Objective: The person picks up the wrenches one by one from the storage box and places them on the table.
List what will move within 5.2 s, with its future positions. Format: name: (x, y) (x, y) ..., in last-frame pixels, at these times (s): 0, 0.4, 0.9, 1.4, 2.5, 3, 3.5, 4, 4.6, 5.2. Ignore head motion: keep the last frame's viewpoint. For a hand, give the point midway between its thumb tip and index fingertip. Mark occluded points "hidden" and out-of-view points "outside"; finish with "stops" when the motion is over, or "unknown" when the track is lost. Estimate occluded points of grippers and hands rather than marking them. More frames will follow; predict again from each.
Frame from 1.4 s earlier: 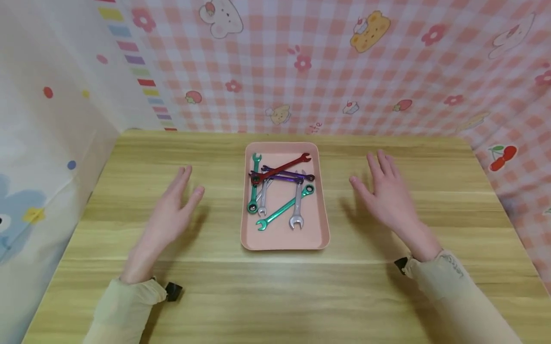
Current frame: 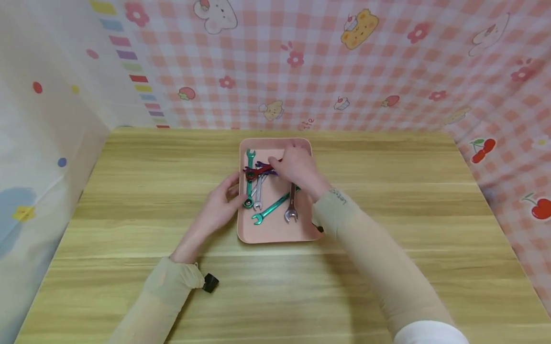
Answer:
red ratchet wrench: (269, 167) (268, 169) (266, 169) (271, 165) (274, 161) (273, 158) (280, 150) (315, 145) (341, 166) (334, 179)
right hand: (278, 151) (273, 165) (271, 166) (274, 157) (282, 152) (276, 149) (281, 141) (314, 139) (333, 157) (324, 171)

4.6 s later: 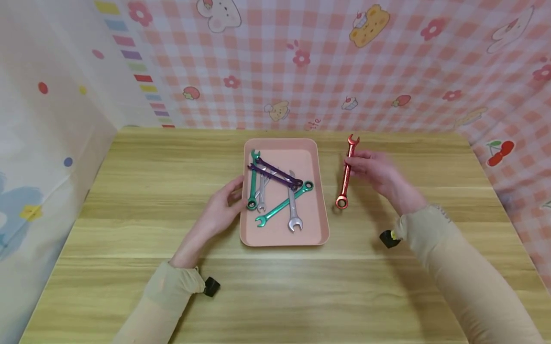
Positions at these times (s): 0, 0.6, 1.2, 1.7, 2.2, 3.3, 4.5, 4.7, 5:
red ratchet wrench: (347, 172) (340, 185) (335, 186) (325, 192) stops
purple ratchet wrench: (279, 172) (279, 172) (279, 172) (279, 172) (279, 172) (273, 169) (278, 162) (282, 158) (297, 156)
right hand: (340, 159) (331, 173) (328, 175) (327, 162) (301, 151) (272, 168) (273, 162) (277, 158) (292, 153)

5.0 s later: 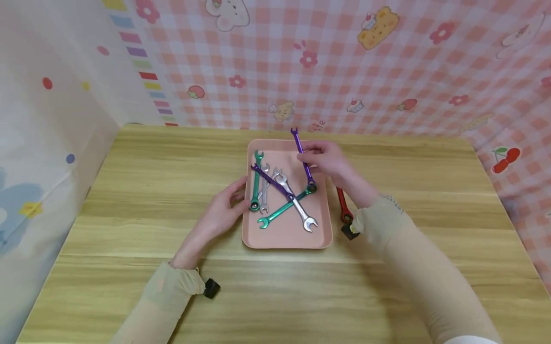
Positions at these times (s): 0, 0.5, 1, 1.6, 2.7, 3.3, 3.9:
purple ratchet wrench: (303, 158) (346, 169) (357, 184) stops
right hand: (296, 155) (336, 165) (347, 180) (347, 182) (306, 174) (284, 185) (281, 190)

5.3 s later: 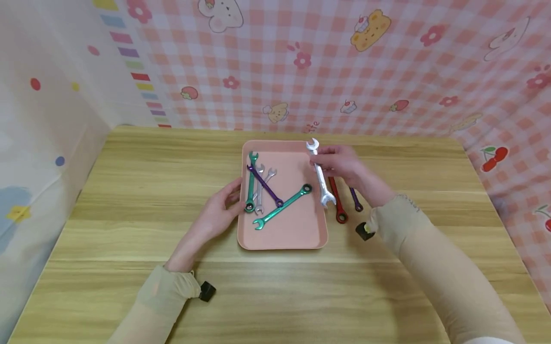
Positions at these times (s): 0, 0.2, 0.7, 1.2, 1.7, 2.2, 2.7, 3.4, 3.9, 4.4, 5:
large silver open-end wrench: (320, 173) (340, 171) (370, 186) (368, 190) (369, 191) stops
purple ratchet wrench: (265, 185) (265, 185) (265, 185) (265, 185) (265, 185) (265, 185) (265, 185) (265, 185) (264, 183) (264, 182) (277, 170)
right hand: (308, 159) (327, 158) (355, 171) (355, 175) (357, 177) (353, 166) (319, 159) (271, 173) (262, 183) (265, 184) (273, 171)

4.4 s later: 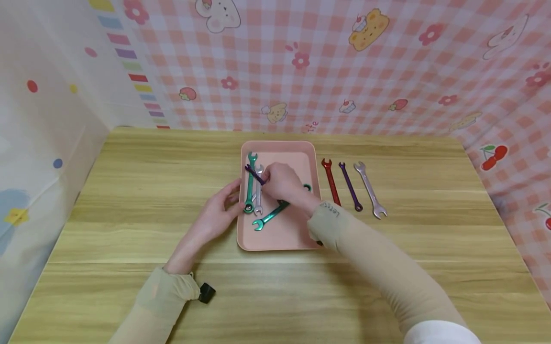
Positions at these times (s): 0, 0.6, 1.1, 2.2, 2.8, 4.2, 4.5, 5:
purple ratchet wrench: (263, 183) (276, 170) (325, 160) (385, 185) stops
right hand: (264, 185) (272, 171) (317, 162) (376, 185) (376, 187) (289, 161) (270, 166) (258, 175)

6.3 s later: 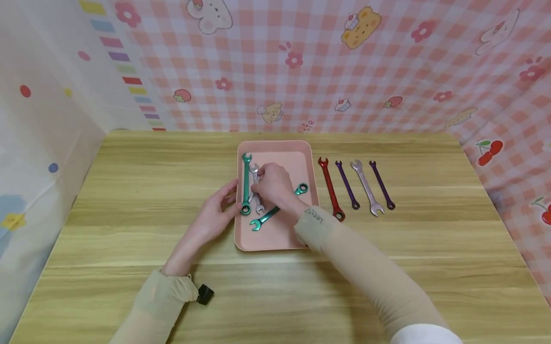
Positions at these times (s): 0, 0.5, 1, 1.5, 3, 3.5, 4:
small silver open-end wrench: (257, 189) (260, 189) (268, 177) (288, 167) (400, 182) (398, 185) (400, 190)
right hand: (255, 182) (255, 182) (260, 171) (281, 161) (388, 176) (388, 179) (380, 165)

